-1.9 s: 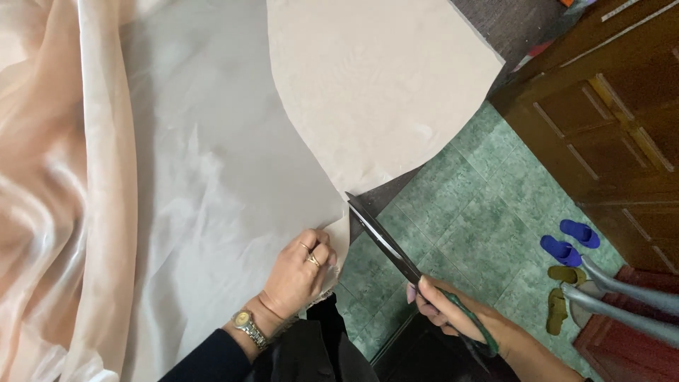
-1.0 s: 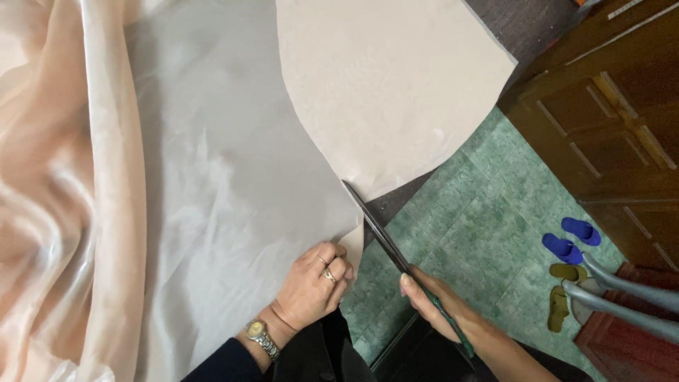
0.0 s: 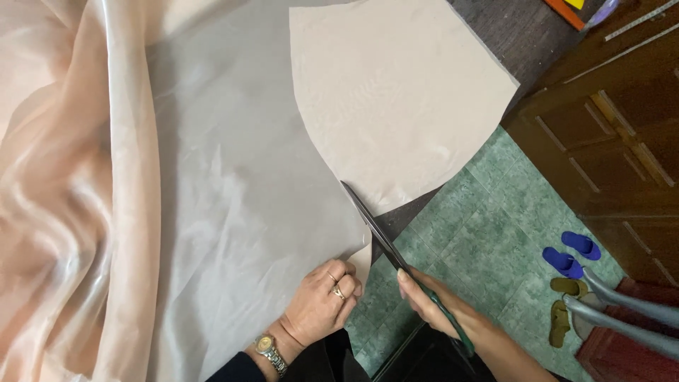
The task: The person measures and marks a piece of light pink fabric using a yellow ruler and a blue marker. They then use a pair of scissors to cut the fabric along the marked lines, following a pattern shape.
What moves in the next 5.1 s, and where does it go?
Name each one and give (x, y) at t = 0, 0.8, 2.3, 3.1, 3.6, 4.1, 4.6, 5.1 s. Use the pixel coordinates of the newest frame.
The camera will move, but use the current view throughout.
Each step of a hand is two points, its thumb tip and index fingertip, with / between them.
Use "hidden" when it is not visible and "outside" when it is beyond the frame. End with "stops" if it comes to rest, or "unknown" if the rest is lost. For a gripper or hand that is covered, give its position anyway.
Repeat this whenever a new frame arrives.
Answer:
green-handled scissors: (401, 263) (377, 236) (348, 202) (327, 187) (320, 180) (318, 182) (298, 150) (299, 153)
large sheer light pink fabric: (168, 191) (162, 191) (146, 138) stops
left hand: (356, 287)/(356, 291) (351, 290)/(351, 294) (267, 252)/(269, 254) (219, 115)/(221, 92) stops
right hand: (398, 270)/(408, 298) (373, 243)/(359, 254) (339, 200)/(354, 238) (317, 183)/(325, 223) (307, 176)/(318, 219) (312, 177)/(313, 226) (289, 142)/(294, 191) (288, 145)/(297, 191)

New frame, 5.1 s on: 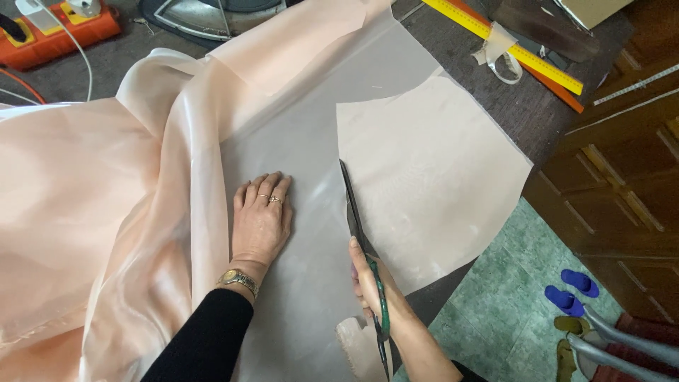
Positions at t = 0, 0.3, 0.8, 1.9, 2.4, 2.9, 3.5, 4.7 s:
green-handled scissors: (362, 242) (352, 217) (371, 248) (348, 210) (345, 190) (345, 184) (343, 178) (533, 103)
left hand: (285, 202)/(288, 178) (284, 202)/(286, 177) (284, 204)/(287, 178) (284, 202)/(287, 182) (283, 203)/(287, 183) (284, 203)/(287, 182) (285, 203)/(288, 183) (378, 344)/(341, 344)
right hand: (353, 237)/(359, 276) (348, 209)/(347, 254) (367, 237)/(370, 283) (342, 203)/(336, 242) (339, 184)/(333, 223) (338, 174)/(333, 213) (335, 169)/(334, 205) (526, 107)/(529, 125)

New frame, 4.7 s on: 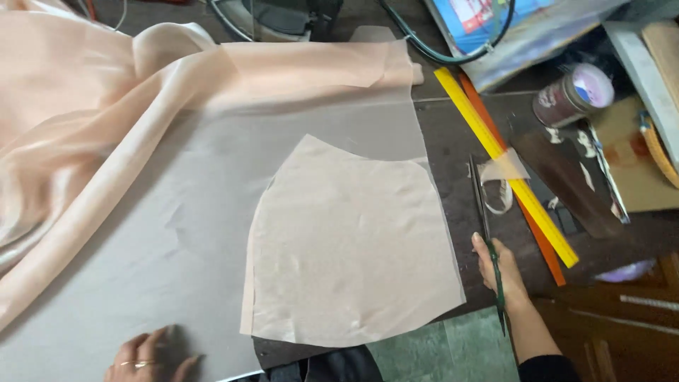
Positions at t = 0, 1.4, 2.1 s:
green-handled scissors: (487, 236) (493, 206) (510, 204)
left hand: (198, 357)/(165, 330) (327, 244)/(318, 220) (372, 117)/(368, 108)
right hand: (476, 234)/(476, 255) (486, 218)/(495, 211) (499, 217)/(508, 215)

